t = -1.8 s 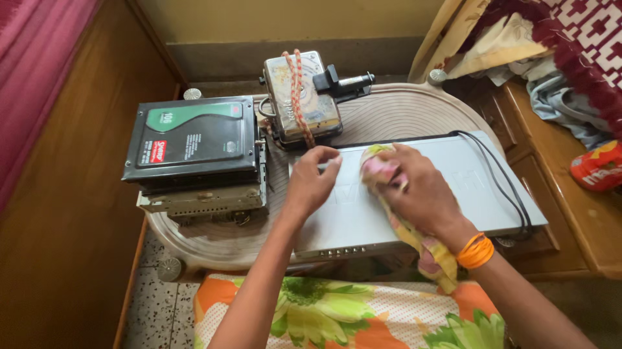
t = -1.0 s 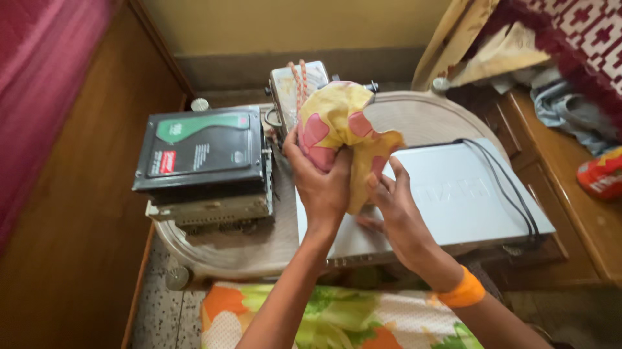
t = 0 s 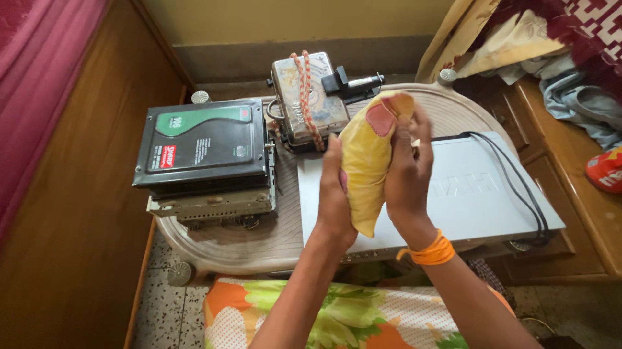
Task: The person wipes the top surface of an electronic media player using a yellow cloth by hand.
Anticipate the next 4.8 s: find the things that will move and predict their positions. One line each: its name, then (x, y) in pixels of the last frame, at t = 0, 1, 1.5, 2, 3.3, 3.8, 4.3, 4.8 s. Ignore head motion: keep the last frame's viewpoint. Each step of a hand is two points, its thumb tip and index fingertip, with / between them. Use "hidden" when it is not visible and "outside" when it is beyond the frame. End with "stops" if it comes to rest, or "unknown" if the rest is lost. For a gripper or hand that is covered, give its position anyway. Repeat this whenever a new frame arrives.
yellow patterned cloth: (371, 155) (357, 155) (359, 161) (358, 173) (325, 175) (314, 173) (315, 172) (318, 170)
silver Hyundai media player: (430, 194) (430, 194) (429, 196) (427, 193) (416, 195) stops
left hand: (336, 144)/(372, 135) (343, 164)/(350, 153) (321, 186)/(297, 167) (321, 191)/(298, 167) (287, 168)/(301, 157) stops
right hand: (405, 127)/(402, 111) (350, 154)/(357, 134) (346, 170)/(350, 147) (346, 189)/(350, 159) (315, 183)/(315, 168) (302, 185)/(301, 168) (302, 182)/(304, 168) (309, 180)/(308, 166)

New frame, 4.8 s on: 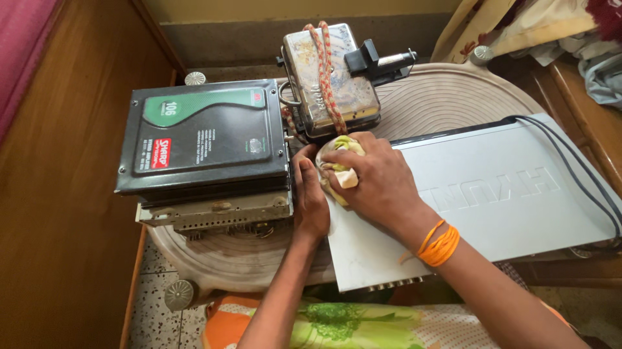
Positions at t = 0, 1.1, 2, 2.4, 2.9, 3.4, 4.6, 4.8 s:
yellow patterned cloth: (339, 165) (354, 173) (334, 163) (336, 178) (342, 175) (362, 155) stops
silver Hyundai media player: (466, 198) (459, 200) (457, 198) (458, 199) (461, 191) (460, 197) (462, 182) (467, 189)
left hand: (301, 164)/(313, 148) (299, 165)/(313, 150) (308, 174)/(307, 152) (302, 162)/(305, 149) (303, 158)/(308, 146) (303, 177)/(309, 165) (301, 183)/(309, 169) (307, 183)/(313, 170)
right hand: (328, 177)/(326, 160) (341, 187)/(341, 167) (325, 181)/(318, 151) (328, 198)/(324, 175) (334, 197)/(331, 174) (350, 171)/(346, 150) (356, 168)/(354, 138) (355, 174)/(350, 142)

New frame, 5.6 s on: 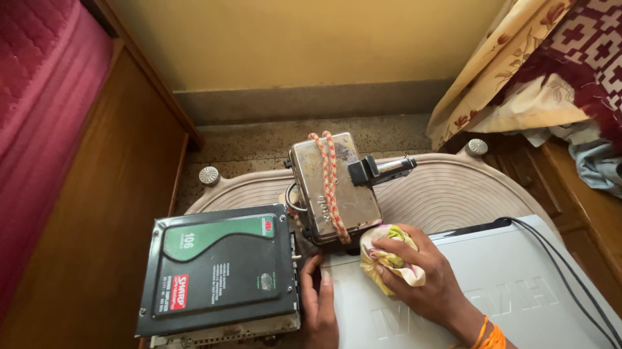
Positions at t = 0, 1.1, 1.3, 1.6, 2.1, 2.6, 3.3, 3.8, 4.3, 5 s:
yellow patterned cloth: (391, 254) (387, 257) (368, 270) (377, 275) (356, 286) (340, 272) (345, 285) (347, 273) (354, 273) (351, 291)
silver Hyundai media player: (462, 303) (472, 312) (473, 310) (481, 308) (481, 313) (473, 309) (474, 312) (476, 310) (477, 312) (469, 311)
left hand: (325, 276)/(321, 255) (322, 268)/(325, 251) (320, 265)/(325, 250) (325, 272)/(325, 249) (311, 273)/(322, 248) (304, 277)/(319, 246) (307, 278)/(320, 247) (306, 278)/(318, 248) (308, 280)/(319, 249) (309, 274)/(321, 248)
right hand: (382, 272)/(376, 242) (376, 272)/(375, 246) (357, 289)/(354, 263) (363, 288)/(363, 265) (345, 306)/(344, 281) (331, 292)/(329, 266) (337, 307)/(335, 284) (337, 292)/(337, 267) (342, 293)/(345, 269) (339, 309)/(339, 288)

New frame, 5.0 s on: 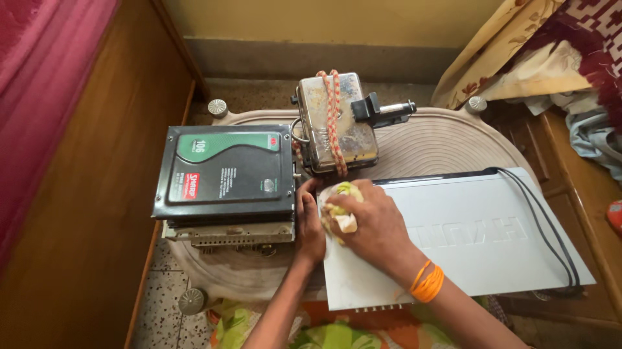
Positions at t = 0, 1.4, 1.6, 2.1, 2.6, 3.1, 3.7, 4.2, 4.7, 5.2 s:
yellow patterned cloth: (341, 207) (346, 190) (342, 205) (346, 206) (344, 204) (340, 204) (349, 199) (355, 202) stops
right hand: (330, 221)/(331, 203) (334, 204)/(336, 184) (332, 223)/(332, 201) (333, 222)/(336, 204) (332, 219)/(336, 202) (328, 221)/(331, 202) (336, 212)/(339, 194) (343, 216)/(345, 198) stops

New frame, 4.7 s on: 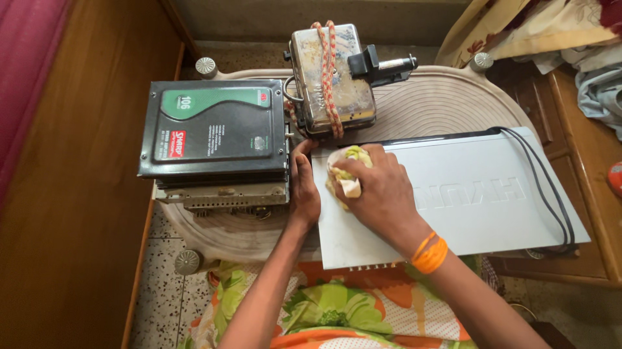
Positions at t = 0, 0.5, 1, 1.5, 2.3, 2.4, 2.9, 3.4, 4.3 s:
yellow patterned cloth: (348, 172) (350, 170) (343, 167) (348, 171) (341, 176) (347, 171) (351, 174) (346, 175) (339, 182)
right hand: (334, 186)/(337, 166) (335, 186)/(338, 166) (332, 181)/(332, 162) (336, 185)/(337, 164) (330, 191)/(331, 172) (334, 184)/(336, 165) (338, 187)/(338, 167) (334, 190)/(333, 170) (327, 197)/(329, 181)

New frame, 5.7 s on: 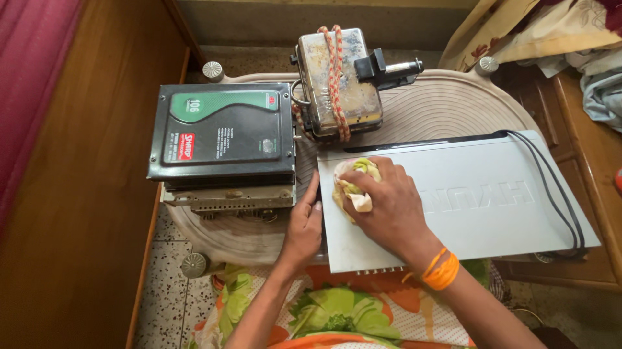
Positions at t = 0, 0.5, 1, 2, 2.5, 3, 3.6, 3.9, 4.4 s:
yellow patterned cloth: (356, 183) (349, 182) (345, 184) (344, 187) (345, 193) (346, 195) (347, 195) (354, 207) (360, 205)
right hand: (343, 200)/(344, 178) (337, 199)/(339, 177) (332, 201)/(333, 178) (331, 205)/(334, 183) (332, 211)/(334, 189) (334, 213)/(334, 190) (334, 213)/(334, 191) (344, 227)/(341, 204) (349, 222)/(346, 199)

